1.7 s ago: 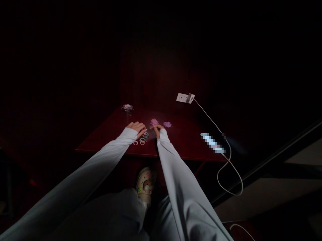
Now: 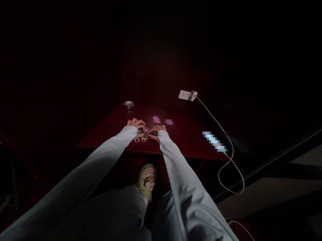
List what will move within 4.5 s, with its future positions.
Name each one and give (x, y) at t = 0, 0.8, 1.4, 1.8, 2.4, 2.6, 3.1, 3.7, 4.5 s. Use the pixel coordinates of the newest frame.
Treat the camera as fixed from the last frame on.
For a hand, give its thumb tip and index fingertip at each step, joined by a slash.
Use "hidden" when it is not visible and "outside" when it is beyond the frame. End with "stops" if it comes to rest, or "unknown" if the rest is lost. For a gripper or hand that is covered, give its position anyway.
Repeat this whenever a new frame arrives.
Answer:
right hand: (148, 136)/(147, 133) (145, 136)/(145, 133) (147, 135)/(146, 135) (146, 133)/(146, 132) (149, 129)/(148, 130) (147, 131)/(147, 131) (162, 123)/(163, 124) (150, 136)/(150, 135) (154, 131)/(154, 133)

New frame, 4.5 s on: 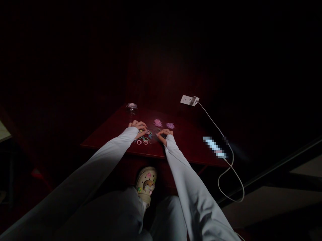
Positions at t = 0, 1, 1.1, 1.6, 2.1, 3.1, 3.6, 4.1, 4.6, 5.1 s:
small purple hair tie: (157, 135) (154, 140) (152, 141) (153, 142) hidden hidden hidden hidden hidden hidden
left hand: (147, 131)/(145, 133) (147, 131)/(145, 133) (147, 131)/(145, 133) (146, 131)/(146, 133) (148, 134)/(146, 134) (146, 131)/(145, 132) (145, 130)/(145, 131) (145, 130)/(145, 131) (140, 129)/(143, 128) (133, 122)/(137, 124)
right hand: (155, 134)/(155, 136) (154, 138)/(154, 139) (152, 140)/(152, 139) (150, 139)/(155, 142) unknown

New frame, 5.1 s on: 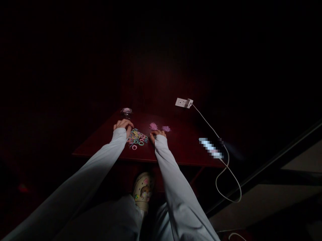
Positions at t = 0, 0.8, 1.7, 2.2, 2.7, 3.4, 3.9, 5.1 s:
left hand: (128, 127)/(132, 128) (129, 125)/(132, 127) (132, 130)/(134, 129) (136, 133)/(141, 129) (130, 131)/(135, 128) (135, 130)/(138, 132) (130, 130)/(131, 132) (133, 131)/(135, 132)
right hand: (150, 134)/(149, 134) (135, 137)/(135, 133) (141, 127)/(143, 129) (135, 130)/(138, 130) (142, 128)/(141, 129) (145, 133)/(141, 132) (140, 140)/(142, 138) (145, 135)/(144, 134)

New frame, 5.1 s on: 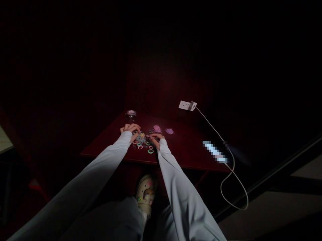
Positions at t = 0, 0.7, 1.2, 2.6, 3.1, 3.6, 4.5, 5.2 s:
small purple hair tie: hidden hidden (144, 136) (145, 137) (146, 136) (145, 136) (145, 136) (161, 133)
left hand: (137, 132)/(139, 133) (143, 141)/(142, 136) (140, 135)/(140, 136) (139, 136)/(141, 134) (142, 134)/(144, 134) stops
right hand: (149, 137)/(148, 136) (145, 140)/(147, 141) (145, 137)/(145, 137) (145, 138)/(146, 138) (145, 137)/(146, 138) (144, 136)/(146, 137) (144, 136)/(147, 137) (160, 132)/(160, 133)

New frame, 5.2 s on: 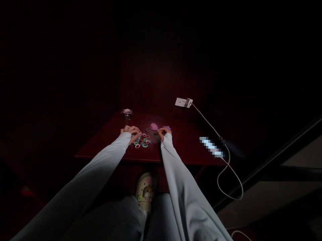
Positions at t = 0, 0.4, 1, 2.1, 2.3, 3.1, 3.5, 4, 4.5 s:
small purple hair tie: hidden hidden hidden (148, 137) (148, 136) (146, 136) (147, 136) (152, 133) hidden

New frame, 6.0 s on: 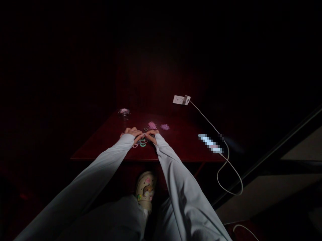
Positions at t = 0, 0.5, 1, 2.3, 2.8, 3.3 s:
small purple hair tie: (144, 135) (144, 135) (144, 135) (158, 131) (162, 130) hidden
right hand: (143, 133)/(142, 137) (142, 136)/(142, 137) (143, 136)/(143, 136) (157, 132)/(157, 132) (161, 129)/(159, 132) (160, 129)/(157, 132)

